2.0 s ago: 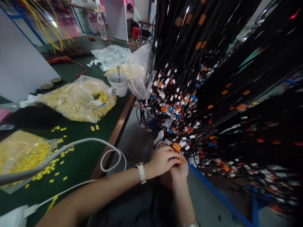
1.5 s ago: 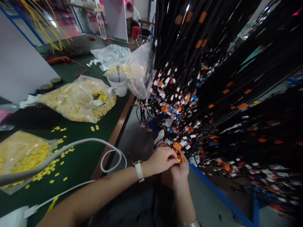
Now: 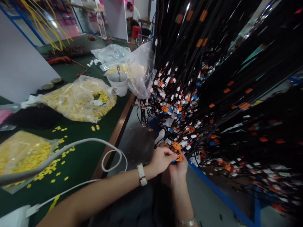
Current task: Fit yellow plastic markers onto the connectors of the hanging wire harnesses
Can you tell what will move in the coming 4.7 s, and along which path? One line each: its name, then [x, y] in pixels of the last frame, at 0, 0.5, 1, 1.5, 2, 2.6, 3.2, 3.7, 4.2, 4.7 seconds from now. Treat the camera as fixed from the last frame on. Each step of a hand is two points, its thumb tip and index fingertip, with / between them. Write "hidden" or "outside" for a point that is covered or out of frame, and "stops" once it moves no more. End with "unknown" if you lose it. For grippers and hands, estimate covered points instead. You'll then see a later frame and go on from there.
left hand: [177, 156]/[177, 158] [176, 156]/[174, 158] [175, 156]/[173, 159] [176, 156]/[181, 157] [176, 159]/[182, 160] [176, 156]/[176, 157] [177, 158]/[174, 160] [180, 159]/[171, 160] [180, 161]/[170, 161] [180, 158]/[172, 163]

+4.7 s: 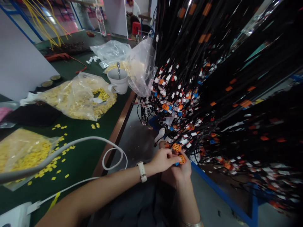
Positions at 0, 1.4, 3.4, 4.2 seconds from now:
harness ends with orange connectors: [178, 153] [171, 196] [178, 175] [183, 175]
harness ends with red, blue and white connectors: hidden hidden [183, 150] [213, 146]
left hand: [181, 156]/[172, 162] [170, 133]/[185, 144] [170, 132]/[185, 143] [174, 166]/[176, 164]
right hand: [179, 149]/[179, 151] [171, 179]/[169, 182] [183, 154]/[184, 145] [215, 148]/[202, 144]

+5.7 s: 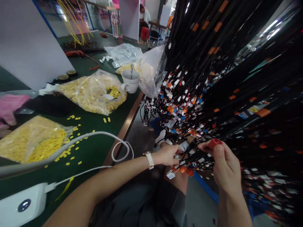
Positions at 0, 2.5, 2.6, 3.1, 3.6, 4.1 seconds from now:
harness ends with red, blue and white connectors: [214, 144] [208, 140] [207, 139] [179, 136] [179, 144] [182, 152]
right hand: [215, 145]/[205, 144] [209, 141]/[203, 144] [207, 141]/[202, 144] [181, 133]/[181, 130] [179, 142]/[181, 134] [183, 149]/[179, 139]

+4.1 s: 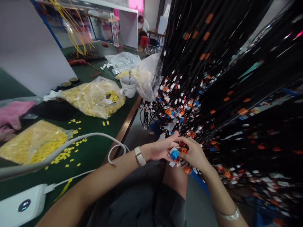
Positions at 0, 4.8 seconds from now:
harness ends with red, blue and white connectors: [178, 153] [190, 166]
right hand: [180, 151]/[175, 141] [188, 156]/[186, 154]

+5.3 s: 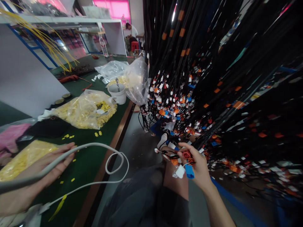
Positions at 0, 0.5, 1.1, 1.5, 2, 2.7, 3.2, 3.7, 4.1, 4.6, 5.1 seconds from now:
harness ends with red, blue and white connectors: [186, 165] [191, 168] [194, 166] [195, 162] [190, 160] [190, 161] [192, 161] [192, 162] [191, 162] stops
handful of small yellow markers: hidden [133, 226] [176, 157] [177, 147] hidden hidden hidden hidden hidden hidden hidden
right hand: [181, 154]/[179, 145] [183, 157]/[182, 148] [187, 156]/[185, 147] [186, 154]/[188, 149] [185, 151]/[182, 144] [184, 152]/[181, 146] [185, 152]/[182, 146] [185, 152]/[182, 147] stops

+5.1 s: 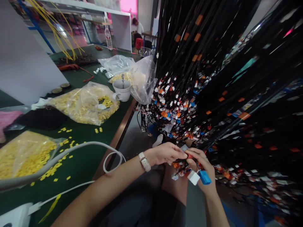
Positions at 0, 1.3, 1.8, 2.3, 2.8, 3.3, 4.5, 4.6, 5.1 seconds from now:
harness ends with red, blue and white connectors: [195, 170] [194, 170] [184, 163] [189, 173] [185, 174] [184, 175] [190, 167] [190, 168] [191, 162]
left hand: [189, 157]/[187, 160] [186, 150]/[184, 157] [187, 151]/[184, 153] [183, 147]/[182, 149] [179, 144]/[180, 145] [179, 147]/[180, 145] [168, 144]/[167, 136] [170, 147]/[171, 139] [176, 149]/[181, 151]
right hand: [188, 160]/[185, 153] [186, 160]/[184, 151] [185, 157]/[184, 146] [189, 160]/[190, 154] [181, 165]/[181, 162] [180, 169]/[178, 165] [185, 163]/[186, 172] [185, 163]/[186, 173] [187, 158]/[184, 165]

